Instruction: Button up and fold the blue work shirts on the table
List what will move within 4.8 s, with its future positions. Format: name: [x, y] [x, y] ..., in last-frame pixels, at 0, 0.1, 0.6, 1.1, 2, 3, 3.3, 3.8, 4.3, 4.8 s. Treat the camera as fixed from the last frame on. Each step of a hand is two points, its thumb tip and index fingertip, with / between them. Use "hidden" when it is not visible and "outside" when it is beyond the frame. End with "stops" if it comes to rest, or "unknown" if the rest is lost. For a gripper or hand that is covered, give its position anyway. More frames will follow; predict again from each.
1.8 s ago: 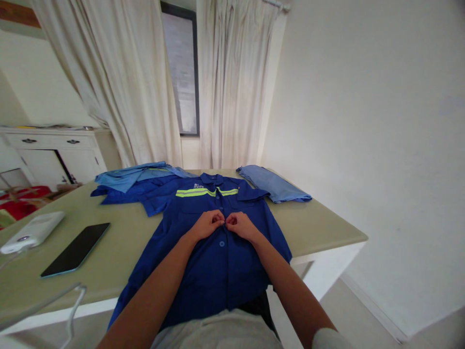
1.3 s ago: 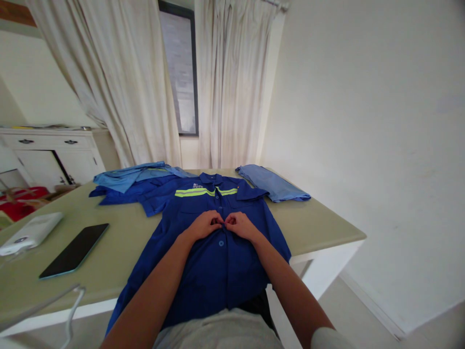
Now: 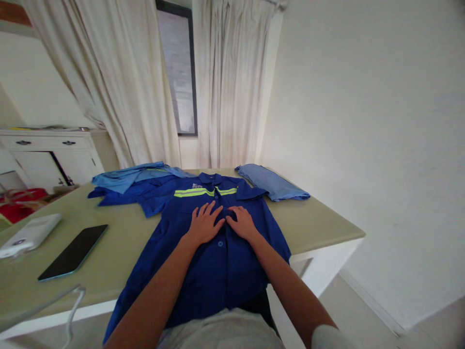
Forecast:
dark blue work shirt with reflective stripes: [216, 238] [215, 238] [215, 220] [216, 213] stops
left hand: [222, 220]/[221, 213] [221, 221]/[219, 211] [220, 216]/[220, 212] [220, 213]/[219, 207] [224, 224]/[226, 223] [224, 220]/[225, 222] [223, 222]/[228, 219] [223, 222]/[226, 222] [223, 218]/[226, 221] [226, 222]/[227, 218]
right hand: [227, 217]/[227, 211] [224, 221]/[225, 212] [220, 204]/[223, 200] [225, 220]/[224, 211] [231, 222]/[233, 221] [230, 222]/[228, 222] [229, 222]/[228, 223] [228, 223]/[228, 223] [228, 215]/[229, 216] [228, 218]/[228, 218]

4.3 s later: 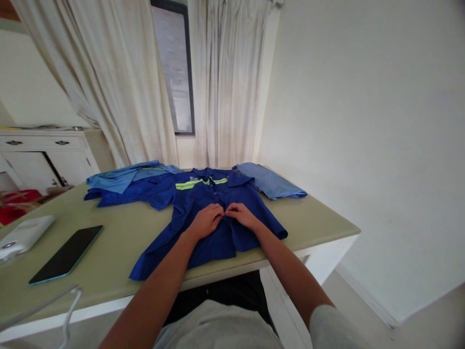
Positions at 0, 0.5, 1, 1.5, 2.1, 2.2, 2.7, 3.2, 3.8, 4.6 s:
dark blue work shirt with reflective stripes: [211, 212] [211, 213] [211, 213] [212, 229] [213, 238] [213, 239] [218, 238] [215, 237] [213, 226] [216, 226]
left hand: [220, 217]/[223, 219] [223, 221]/[225, 216] [220, 212]/[220, 218] [172, 237]/[173, 229] [167, 217]/[164, 222] [175, 217]/[171, 215] [238, 265]/[243, 239] [232, 234]/[237, 231] [194, 183]/[196, 183] [168, 195]/[170, 188]
right hand: [225, 214]/[226, 215] [225, 216]/[225, 217] [224, 214]/[223, 208] [257, 281]/[242, 236] [292, 272]/[272, 245] [275, 240]/[263, 221] [256, 191]/[253, 191] [265, 178]/[266, 171] [226, 182]/[228, 176] [253, 191]/[245, 187]

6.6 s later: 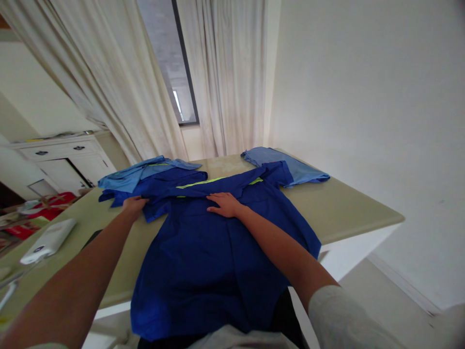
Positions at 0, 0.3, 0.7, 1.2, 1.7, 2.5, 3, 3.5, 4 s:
right hand: [207, 209]/[205, 198] [206, 209]/[205, 197] [208, 208]/[207, 198] [208, 202]/[211, 186] [204, 203]/[203, 184] [275, 169]/[291, 165] [272, 170]/[277, 163] [251, 196]/[245, 196] [252, 188]/[241, 190]

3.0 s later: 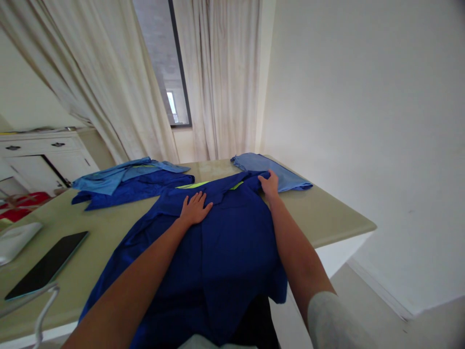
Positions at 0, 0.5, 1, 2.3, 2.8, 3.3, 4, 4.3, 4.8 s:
right hand: [257, 176]/[263, 169] [236, 202]/[229, 202] [237, 193]/[227, 195] [225, 195]/[229, 199] [227, 211]/[222, 201] [238, 213]/[229, 212] stops

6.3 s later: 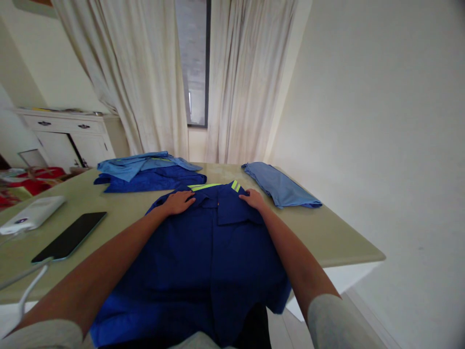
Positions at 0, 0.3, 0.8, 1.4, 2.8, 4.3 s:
dark blue work shirt with reflective stripes: [208, 251] [207, 248] [209, 238] stops
left hand: [194, 198]/[194, 192] [175, 195]/[171, 194] [192, 186]/[193, 176] [178, 202]/[187, 193] [170, 198]/[180, 195] [190, 210]/[187, 199]
right hand: [240, 195]/[244, 192] [242, 203]/[244, 202] [237, 185]/[241, 175] [222, 211]/[224, 200] stops

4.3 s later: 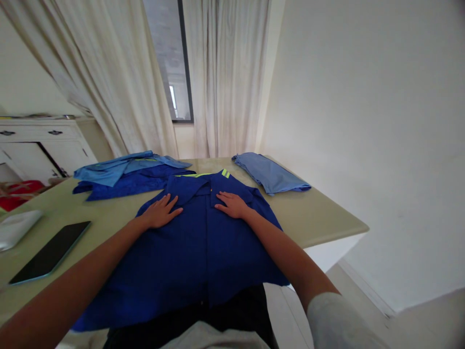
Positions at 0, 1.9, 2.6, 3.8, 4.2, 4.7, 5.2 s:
dark blue work shirt with reflective stripes: [202, 236] [200, 225] [203, 209] [193, 239] [197, 240] [197, 233] [194, 240]
right hand: [215, 206]/[215, 195] [293, 194]/[295, 181] [266, 206]/[270, 198] [240, 202]/[239, 194] [232, 203]/[230, 196] [232, 193]/[233, 192] [214, 211]/[215, 200]

